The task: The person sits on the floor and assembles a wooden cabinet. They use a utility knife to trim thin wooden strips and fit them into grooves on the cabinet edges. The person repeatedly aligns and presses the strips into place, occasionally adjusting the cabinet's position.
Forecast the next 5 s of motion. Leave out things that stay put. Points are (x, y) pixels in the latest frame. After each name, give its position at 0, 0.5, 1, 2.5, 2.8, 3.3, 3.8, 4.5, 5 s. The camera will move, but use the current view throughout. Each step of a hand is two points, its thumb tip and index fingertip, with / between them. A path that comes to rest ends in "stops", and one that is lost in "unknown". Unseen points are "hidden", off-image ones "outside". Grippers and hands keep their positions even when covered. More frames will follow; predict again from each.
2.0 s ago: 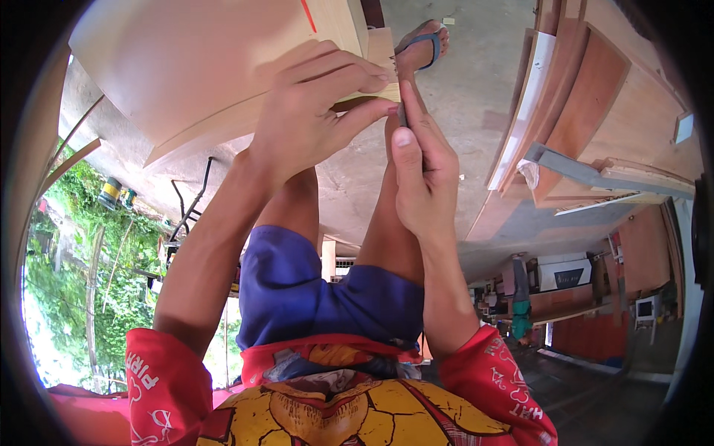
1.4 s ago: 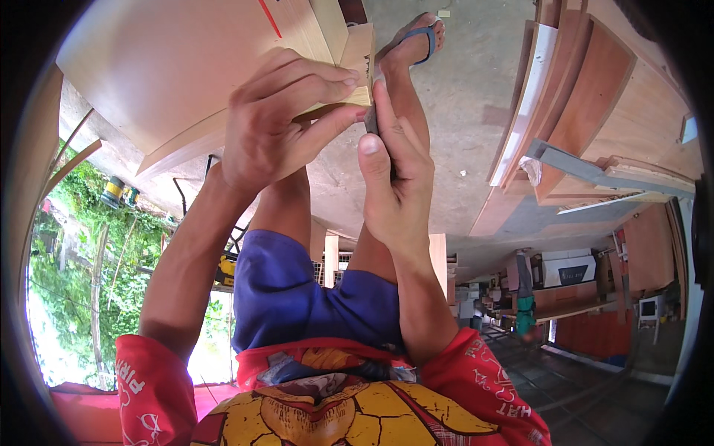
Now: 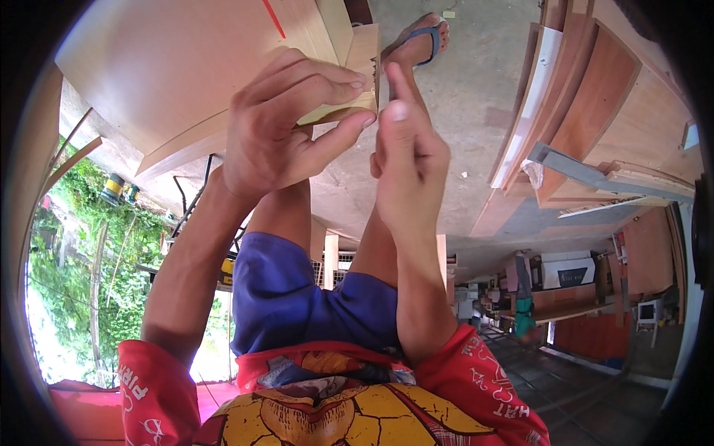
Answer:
dark flat metal blade: hidden (388, 128) (384, 120) (382, 110) (431, 108) (433, 161) (438, 149) (401, 106) (397, 110)
left hand: (357, 114)/(354, 91) (356, 80)/(359, 79) (363, 127)/(351, 88) (354, 120)/(346, 91) (366, 99)/(362, 83) (342, 52)/(344, 54) (365, 114)/(378, 94) (361, 106)/(353, 79) (364, 106)/(356, 81)
right hand: (385, 105)/(385, 77) (377, 144)/(396, 96) (378, 136)/(389, 90) (370, 125)/(384, 87) (437, 105)/(423, 81) (406, 160)/(437, 141) (415, 143)/(446, 127) (390, 127)/(402, 91) (386, 127)/(398, 91)

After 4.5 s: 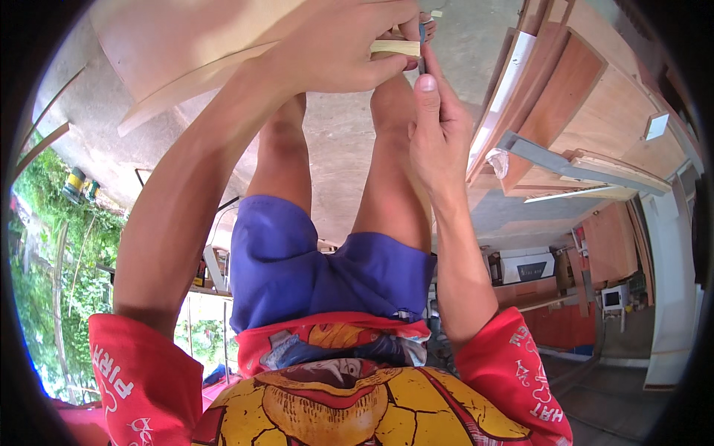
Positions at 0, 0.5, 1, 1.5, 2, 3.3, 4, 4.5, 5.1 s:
dark flat metal blade: (423, 65) (418, 68) (413, 68) (409, 68) (406, 66) (426, 136) (420, 124) (441, 41) (434, 41)
left hand: (401, 53)/(397, 32) (402, 54)/(397, 35) (387, 61)/(392, 33) (390, 52)/(385, 37) (390, 52)/(387, 40) (392, 63)/(396, 43) (396, 61)/(413, 45) (388, 53)/(395, 33) (385, 55)/(398, 41)
right hand: (418, 77)/(420, 56) (413, 77)/(416, 57) (408, 74)/(412, 50) (403, 72)/(407, 56) (405, 68)/(406, 57) (395, 135)/(429, 122) (399, 121)/(423, 114) (419, 17)/(406, 58) (404, 31)/(408, 54)

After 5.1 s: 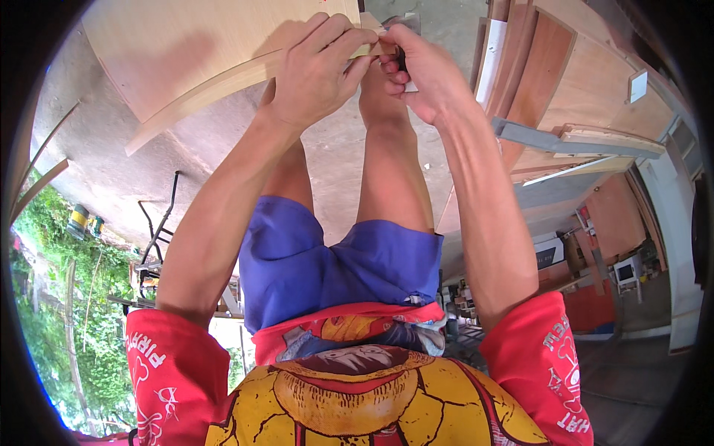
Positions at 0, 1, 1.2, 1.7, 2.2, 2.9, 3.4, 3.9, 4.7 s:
dark flat metal blade: (406, 36) (391, 62) (382, 66) (360, 63) (357, 53) (362, 55) (374, 66) (375, 74) (330, 170)
left hand: (365, 55)/(375, 40) (360, 37)/(368, 29) (364, 45)/(381, 38) (353, 36)/(361, 28) (366, 15)/(365, 14) (371, 14)/(367, 11) (374, 4)/(389, 6) (370, 17)/(374, 11) (367, 37)/(341, 22)
right hand: (379, 30)/(386, 50) (369, 52)/(365, 47) (350, 56)/(352, 46) (351, 35)/(353, 48) (345, 21)/(348, 35) (354, 27)/(345, 34) (362, 24)/(376, 57) (370, 35)/(365, 52) (318, 151)/(319, 163)

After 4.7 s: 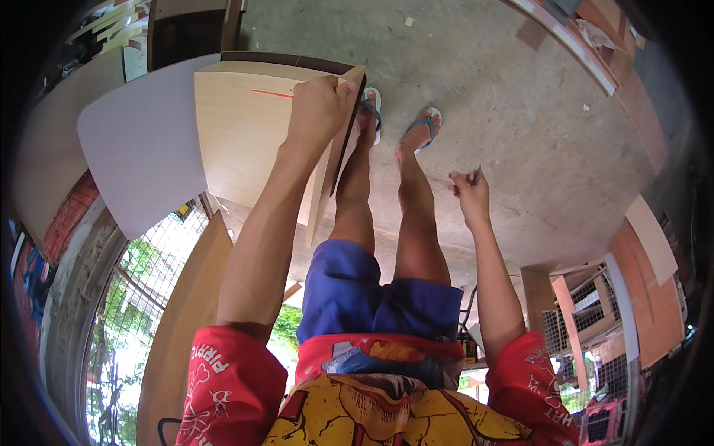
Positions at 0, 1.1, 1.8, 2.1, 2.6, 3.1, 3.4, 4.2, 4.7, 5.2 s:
dark flat metal blade: (475, 177) hidden (566, 195) (483, 306) hidden hidden hidden hidden hidden hidden
left hand: (353, 86)/(337, 95) (328, 179)/(319, 170) (331, 248)/(323, 246) (406, 377)/(367, 296) unknown
right hand: (453, 170)/(464, 178) (518, 242)/(528, 248) (554, 205)/(561, 195) (483, 334)/(504, 288) unknown

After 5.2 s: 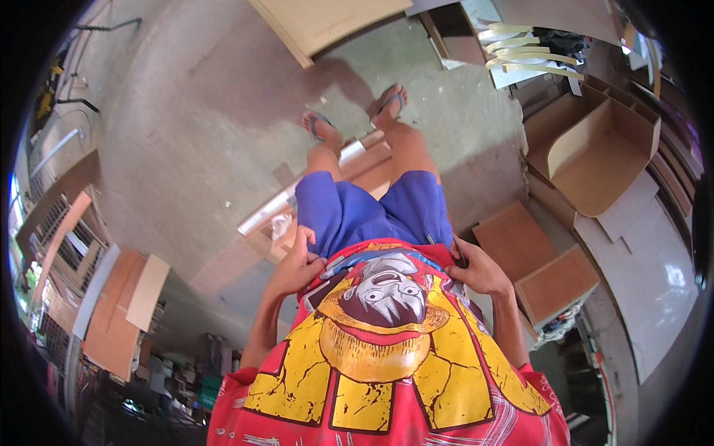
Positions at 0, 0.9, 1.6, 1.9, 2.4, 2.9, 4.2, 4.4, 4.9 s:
dark flat metal blade: (460, 259) (366, 113) (393, 109) (394, 114) (366, 26) hidden (336, 47) (336, 52) outside
left hand: (322, 260)/(313, 241) (196, 124)/(193, 121) (251, 99)/(227, 78) (276, 91)/(247, 88) (286, 51)/(251, 50) (260, 50)/(251, 55) (282, 55)/(267, 56) (283, 63)/(264, 67) (275, 58)/(264, 59)
right hand: (446, 271)/(459, 260) (366, 125)/(375, 113) (398, 115)/(400, 100) (392, 118)/(394, 106) outside/(344, 8) (313, 7)/(297, 4) (332, 29)/(326, 27) (335, 57)/(341, 40) (273, 1)/outside

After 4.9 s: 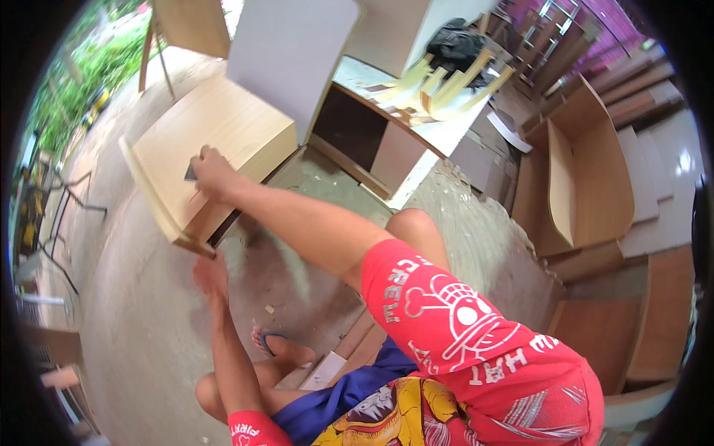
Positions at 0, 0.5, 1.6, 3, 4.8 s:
long wood veneer edging strip: hidden hidden (394, 84) (339, 73) (121, 216)
short wood veneer edging strip: hidden hidden hidden (309, 92) (198, 128)
left hand: (211, 252)/(204, 257) (212, 272)/(204, 279) (356, 107)/(358, 104) (291, 82)/(288, 82) (108, 296)/(106, 293)
right hand: (193, 186)/(190, 170) (292, 276)/(285, 258) (299, 304)/(295, 290) (325, 82)/(315, 76) (227, 137)/(219, 129)

